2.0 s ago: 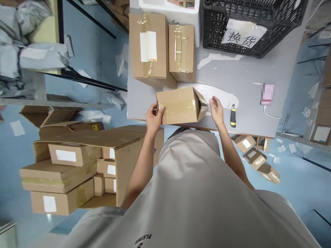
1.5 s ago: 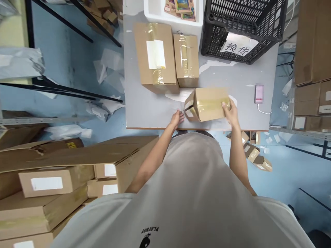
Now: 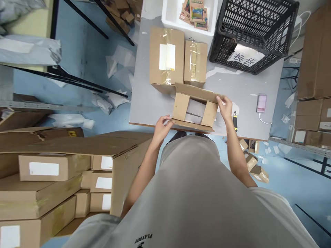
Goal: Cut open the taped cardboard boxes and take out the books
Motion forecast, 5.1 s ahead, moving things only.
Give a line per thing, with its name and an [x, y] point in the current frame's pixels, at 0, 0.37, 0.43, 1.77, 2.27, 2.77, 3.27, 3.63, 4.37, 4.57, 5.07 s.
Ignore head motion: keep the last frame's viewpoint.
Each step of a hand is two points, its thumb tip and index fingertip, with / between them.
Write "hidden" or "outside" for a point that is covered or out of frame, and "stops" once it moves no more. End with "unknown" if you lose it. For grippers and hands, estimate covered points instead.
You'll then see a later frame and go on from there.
white illustrated book: hidden hidden hidden [198, 122] [196, 124] [195, 119] [201, 97] [205, 82] [206, 83] [204, 86] [199, 82]
left hand: [174, 122]/[171, 120] [178, 131]/[173, 123] [177, 131]/[174, 124] [196, 124]/[196, 123] [191, 129]/[193, 131] [189, 123]/[193, 119] [178, 100]/[172, 81] [192, 86]/[194, 85] [180, 87]/[182, 86] [182, 99]/[182, 97] [193, 103]/[191, 96]

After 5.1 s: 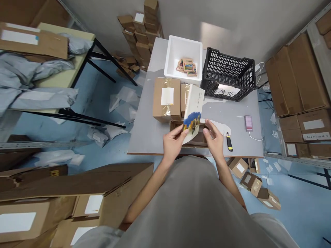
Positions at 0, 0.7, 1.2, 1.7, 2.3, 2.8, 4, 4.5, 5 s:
white illustrated book: [193, 114] [203, 123] [200, 113] [204, 121] [196, 120] [201, 120] [196, 138] [197, 129] [197, 128]
left hand: [190, 130]/[188, 125] [186, 131]/[187, 129] [197, 135]/[197, 130] [182, 124]/[185, 121] [188, 126]/[186, 131] [191, 130]/[192, 130] [180, 128]/[174, 130] [181, 128]/[179, 124] [171, 120]/[176, 122]
right hand: [203, 129]/[205, 120] [212, 129]/[209, 126] [199, 133]/[202, 123] [215, 126]/[210, 123] [208, 125]/[211, 119] [209, 127]/[206, 126] [206, 135]/[207, 131] [215, 129]/[212, 126] [218, 127]/[209, 130]

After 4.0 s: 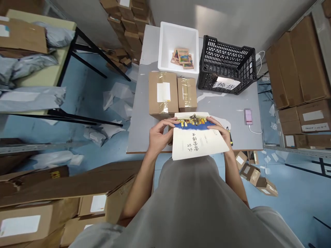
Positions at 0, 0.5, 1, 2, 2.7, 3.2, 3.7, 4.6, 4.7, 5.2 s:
medium cardboard box: [173, 122] [173, 122] [173, 122] [173, 122] [173, 122] [173, 122] [173, 122] [200, 143] [209, 149] [255, 176]
white illustrated book: [197, 136] [197, 126] [197, 126] [200, 126] [186, 126] [195, 128] [220, 54] [214, 71] stops
left hand: [179, 127]/[173, 128] [181, 127]/[178, 122] [169, 119]/[175, 120] [207, 140]/[214, 132] unknown
right hand: [207, 133]/[208, 129] [216, 126]/[213, 123] [220, 123]/[210, 126] [197, 128]/[196, 121] [172, 142]/[168, 126] [207, 135]/[208, 124] [239, 68]/[234, 69] [223, 145]/[218, 144] [233, 154]/[227, 153] [286, 182]/[278, 178]

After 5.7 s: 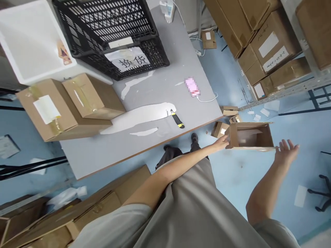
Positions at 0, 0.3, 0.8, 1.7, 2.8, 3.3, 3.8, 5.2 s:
medium cardboard box: [250, 136] [206, 140] stops
large taped box with white labels: [54, 110] [54, 110] hidden hidden [58, 110] [75, 146] [82, 156] [117, 137]
left hand: [231, 144]/[233, 137] [217, 135]/[216, 133] [193, 134]/[193, 138] [174, 136]/[175, 139] [51, 130]/[41, 130] unknown
right hand: [301, 142]/[287, 140] [257, 119]/[253, 120] [203, 114]/[203, 116] [197, 116]/[199, 117] [78, 128]/[86, 127] [77, 145]/[85, 136] [92, 143]/[92, 131] [127, 131]/[137, 130]

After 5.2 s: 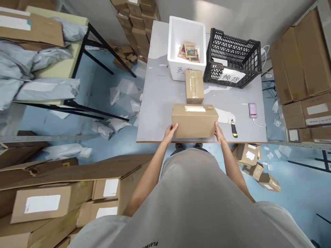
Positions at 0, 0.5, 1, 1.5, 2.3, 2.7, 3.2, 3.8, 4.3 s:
large taped box with white labels: [194, 121] [193, 124] [192, 125] [194, 123] [192, 129] [193, 125] [193, 123] [193, 119] [194, 125]
right hand: [216, 121]/[210, 122] [210, 123]/[208, 127] [210, 136]/[210, 136] [212, 131]/[212, 131] [211, 136]/[210, 134] [209, 137]/[209, 134] [213, 130]/[210, 128] [212, 128]/[212, 125] [215, 127]/[213, 126]

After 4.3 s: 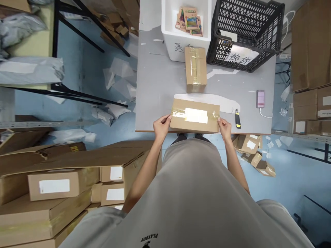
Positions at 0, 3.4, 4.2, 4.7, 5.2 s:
small taped cardboard box: [196, 69] [196, 69] [189, 68] [179, 66] [176, 62]

